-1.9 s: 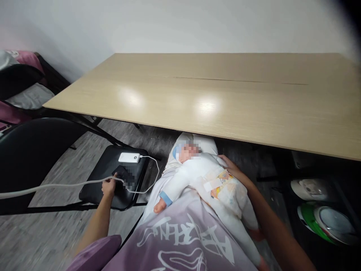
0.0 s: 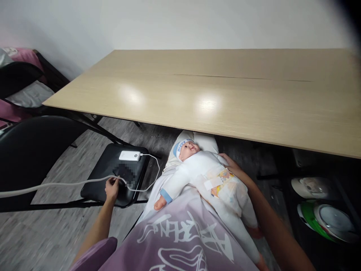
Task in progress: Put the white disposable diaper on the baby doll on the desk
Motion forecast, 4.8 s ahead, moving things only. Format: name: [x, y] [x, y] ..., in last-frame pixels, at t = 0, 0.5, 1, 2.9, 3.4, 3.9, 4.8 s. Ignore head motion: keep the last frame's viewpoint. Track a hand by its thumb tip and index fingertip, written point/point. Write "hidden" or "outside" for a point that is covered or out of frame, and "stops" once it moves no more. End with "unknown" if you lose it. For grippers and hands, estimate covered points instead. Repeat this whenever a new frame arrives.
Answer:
baby doll in white outfit: [204, 172] [204, 172] [204, 172] [205, 165] [200, 171] [202, 173] [203, 185]
white disposable diaper: [227, 190] [227, 190] [227, 190] hidden hidden [217, 140] [217, 140]
right hand: [217, 164]/[215, 157] [218, 165]/[217, 158] [232, 173]/[228, 174] unknown

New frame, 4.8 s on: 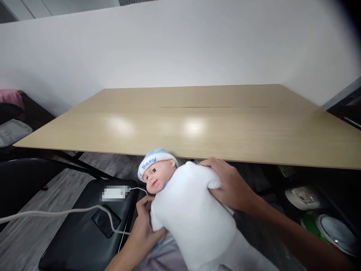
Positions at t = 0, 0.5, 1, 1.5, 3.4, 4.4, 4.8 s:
baby doll in white outfit: [197, 222] [207, 164] [200, 142] [196, 114] [195, 100] stops
white disposable diaper: [203, 168] [203, 168] [203, 168] hidden [210, 187] [201, 165] [201, 159]
left hand: [163, 222]/[153, 199] [178, 154]/[175, 138] [175, 131]/[168, 128] [177, 108]/[171, 106] [213, 176]/[209, 180] [200, 170]/[200, 167] [199, 170]/[198, 170]
right hand: [213, 182]/[201, 170] [232, 147]/[237, 148] [224, 132]/[225, 130] [217, 112]/[217, 106] [213, 180]/[214, 180] [210, 168]/[217, 170] [220, 146]/[223, 141]

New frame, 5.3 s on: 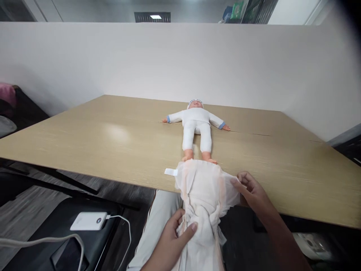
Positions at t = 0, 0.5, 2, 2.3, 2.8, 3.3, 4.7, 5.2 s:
baby doll in white outfit: [197, 121] [197, 121] [197, 121] [197, 121] [197, 121] [198, 122] [192, 114] [194, 109]
white disposable diaper: [202, 212] [202, 214] [203, 230] [200, 227] [199, 200] [199, 199] hidden hidden
left hand: [197, 223]/[194, 223] [199, 223]/[197, 224] [201, 238]/[198, 235] [192, 241]/[191, 235] [178, 153]/[198, 142] [203, 153]/[211, 152] [214, 109]/[214, 103] [212, 115]/[214, 110]
right hand: [232, 178]/[240, 183] [232, 187]/[231, 177] [214, 193]/[212, 180] [190, 196]/[190, 174] [190, 190]/[187, 170] [190, 185]/[187, 164] unknown

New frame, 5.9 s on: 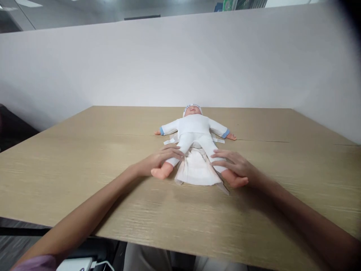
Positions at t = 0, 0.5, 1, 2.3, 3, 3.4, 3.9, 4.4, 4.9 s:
baby doll in white outfit: [195, 132] [194, 132] [194, 145] stops
white disposable diaper: [196, 163] [196, 163] [197, 165] [195, 152] [196, 158] [196, 158] [196, 156] [191, 154] [191, 157]
left hand: [175, 176]/[185, 160] [173, 176]/[186, 163] [186, 182]/[188, 163] [182, 133]/[181, 142] [215, 148]/[208, 139] [211, 150]/[207, 138] [204, 141]/[202, 127] [169, 153]/[163, 152] [170, 137]/[164, 146]
right hand: [225, 166]/[213, 165] [224, 169]/[212, 167] [215, 185]/[207, 161] unknown

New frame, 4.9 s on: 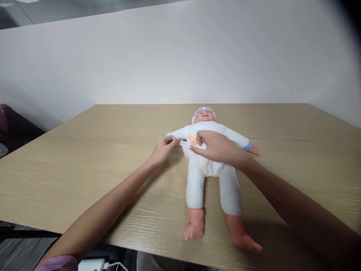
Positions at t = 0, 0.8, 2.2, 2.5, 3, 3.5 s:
left hand: [183, 138]/[176, 148] [198, 140]/[191, 138] [204, 177]/[201, 178] [207, 180]/[205, 178] [207, 180]/[204, 175] [209, 173]/[199, 171]
right hand: [193, 146]/[203, 147] [205, 136]/[208, 136] [219, 179]/[213, 175] [216, 180]/[214, 178] [213, 180]/[215, 175] [215, 179]/[213, 175]

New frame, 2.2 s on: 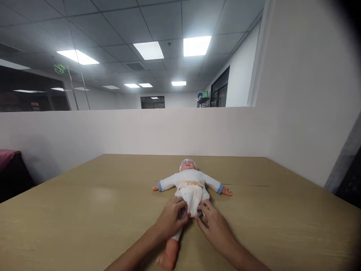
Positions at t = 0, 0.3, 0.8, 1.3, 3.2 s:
left hand: [188, 215]/[185, 216] [189, 216]/[188, 215] [190, 218]/[188, 214] [193, 214]/[185, 213] [183, 205]/[180, 205]
right hand: [199, 216]/[195, 214] [197, 218]/[195, 216] [195, 219]/[196, 215] [196, 217]/[195, 214] [207, 216]/[205, 215]

